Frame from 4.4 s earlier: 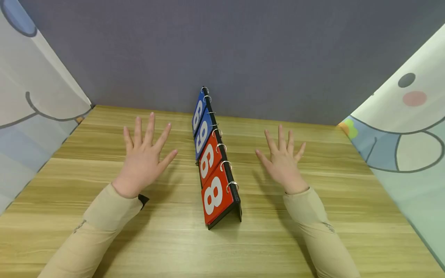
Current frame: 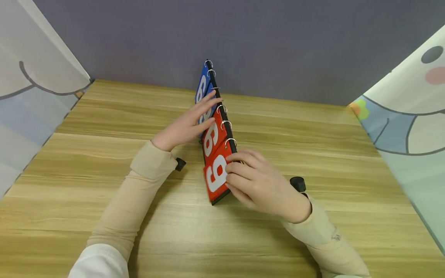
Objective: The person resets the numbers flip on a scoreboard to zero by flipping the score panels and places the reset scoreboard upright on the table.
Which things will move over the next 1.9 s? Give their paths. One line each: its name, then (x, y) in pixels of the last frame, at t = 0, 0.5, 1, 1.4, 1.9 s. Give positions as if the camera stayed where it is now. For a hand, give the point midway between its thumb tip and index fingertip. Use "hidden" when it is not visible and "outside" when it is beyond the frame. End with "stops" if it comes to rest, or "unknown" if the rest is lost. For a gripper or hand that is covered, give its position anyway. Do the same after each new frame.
right hand: (226, 183) (241, 151) (237, 161) (240, 169) (249, 166)

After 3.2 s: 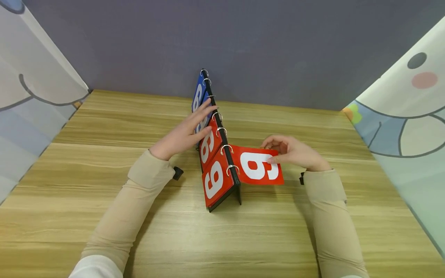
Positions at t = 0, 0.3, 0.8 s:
red score card with 9 and 0: (257, 165) (264, 161) (272, 149)
right hand: (265, 156) (276, 146) (291, 132)

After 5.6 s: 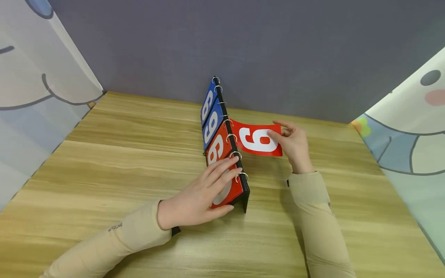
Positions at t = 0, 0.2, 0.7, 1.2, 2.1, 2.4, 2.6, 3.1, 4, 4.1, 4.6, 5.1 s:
red score card with 6 and 7: (257, 139) (260, 134) (266, 114) (200, 117) (218, 149) stops
red score card with 7 and 8: hidden hidden hidden hidden hidden hidden hidden hidden (241, 143) (245, 140) (255, 138) (256, 139)
right hand: (273, 125) (280, 119) (261, 122) (225, 134) (225, 146) (229, 130) (239, 128) (234, 137) (246, 134) (253, 131) (270, 124) (273, 123)

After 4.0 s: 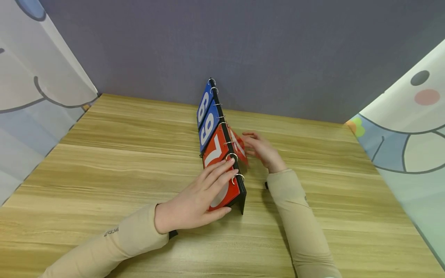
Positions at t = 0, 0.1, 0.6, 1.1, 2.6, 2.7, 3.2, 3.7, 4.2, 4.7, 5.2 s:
red score card with 7 and 8: (238, 144) (241, 141) (252, 139) (252, 139) (259, 131) (259, 127) (256, 116) (242, 103) (210, 108) (187, 135) (190, 144)
right hand: (242, 135) (249, 132) (266, 125) (269, 124) (288, 110) (290, 106) (242, 130) (227, 134) (222, 138) (218, 144) (218, 145)

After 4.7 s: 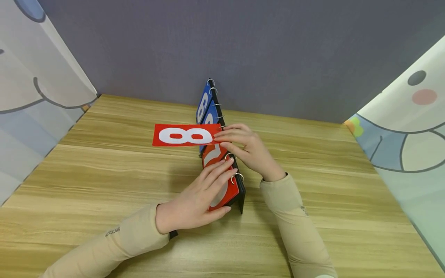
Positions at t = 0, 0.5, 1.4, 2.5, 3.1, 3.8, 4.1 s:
red score card with 7 and 8: (186, 135) (189, 144) (214, 151) stops
right hand: (217, 143) (217, 145) (241, 139) (231, 147) (250, 136) (258, 131) (259, 132)

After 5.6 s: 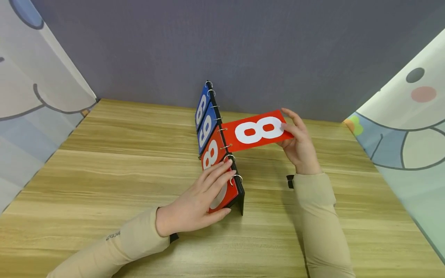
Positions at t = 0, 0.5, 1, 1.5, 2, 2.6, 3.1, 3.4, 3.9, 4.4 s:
red score card with 8 and 9: (257, 130) (253, 120) (239, 104) (187, 138) (210, 155) (212, 152) stops
right hand: (282, 115) (267, 113) (225, 130) (217, 146) (217, 147) (236, 141) (233, 147) (230, 148) (230, 150) (249, 138)

